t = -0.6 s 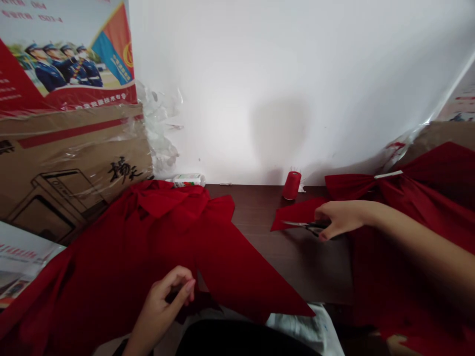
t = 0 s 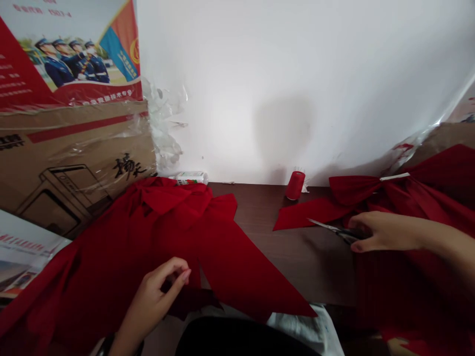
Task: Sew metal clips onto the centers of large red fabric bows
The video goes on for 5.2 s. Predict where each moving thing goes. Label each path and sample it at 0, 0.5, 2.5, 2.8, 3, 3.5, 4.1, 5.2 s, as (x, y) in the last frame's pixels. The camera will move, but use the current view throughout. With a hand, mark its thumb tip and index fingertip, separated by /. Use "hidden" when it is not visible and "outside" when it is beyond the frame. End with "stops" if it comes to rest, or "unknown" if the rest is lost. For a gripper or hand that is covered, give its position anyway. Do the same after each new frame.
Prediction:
black and red scissors: (340, 231) (325, 206) (336, 209) stops
large red fabric bow with metal clip: (187, 223) (187, 223) hidden (227, 196) (268, 218) (282, 250) (291, 261) (280, 244)
left hand: (188, 271)/(185, 278) (179, 239)/(179, 226) unknown
right hand: (352, 245)/(354, 239) (324, 215)/(337, 215) unknown

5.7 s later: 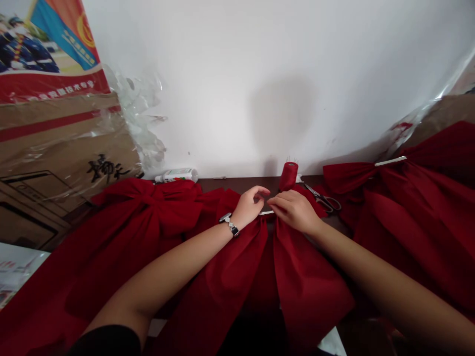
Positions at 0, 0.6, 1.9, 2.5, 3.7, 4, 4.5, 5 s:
left hand: (261, 201)/(269, 195) (275, 213)/(278, 201) (271, 207)/(273, 203) (267, 201)/(268, 203) (271, 205)/(269, 195) (271, 204)/(268, 195) (263, 202)/(268, 199) (273, 206)/(272, 203)

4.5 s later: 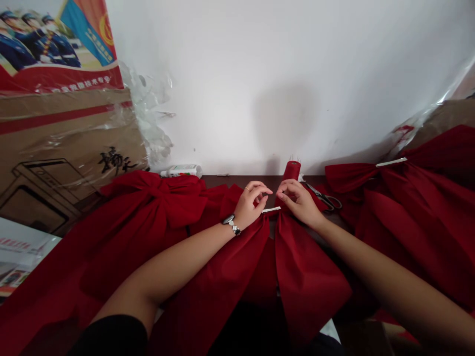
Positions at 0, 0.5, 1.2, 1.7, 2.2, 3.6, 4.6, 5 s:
spool of red thread: (292, 171) (292, 171) (292, 171) (292, 171) (291, 175) (273, 180) stops
left hand: (266, 196)/(271, 194) (276, 201)/(274, 198) (274, 205)/(273, 208) (273, 206)/(273, 207) (275, 204)/(269, 205) (272, 205)/(268, 208) (272, 208)/(272, 209) (272, 209)/(273, 210)
right hand: (279, 193)/(278, 196) (274, 198)/(275, 200) (272, 201)/(274, 205) (276, 198)/(276, 201) (297, 181)/(297, 178) (276, 201)/(273, 199) (274, 201)/(274, 204) (274, 200)/(275, 204)

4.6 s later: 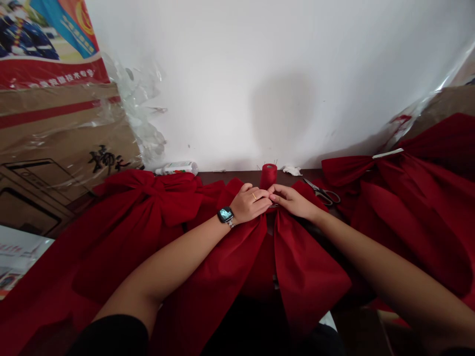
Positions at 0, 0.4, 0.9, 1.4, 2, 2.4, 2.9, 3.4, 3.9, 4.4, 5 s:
left hand: (269, 203)/(268, 204) (268, 204)/(270, 206) (269, 194)/(264, 192) (268, 193)/(262, 190) (266, 194)/(264, 189) (261, 196)/(265, 189) (267, 196)/(267, 196) (270, 205)/(271, 205) (270, 191)/(263, 188) (268, 192)/(261, 190) (272, 194)/(270, 193)

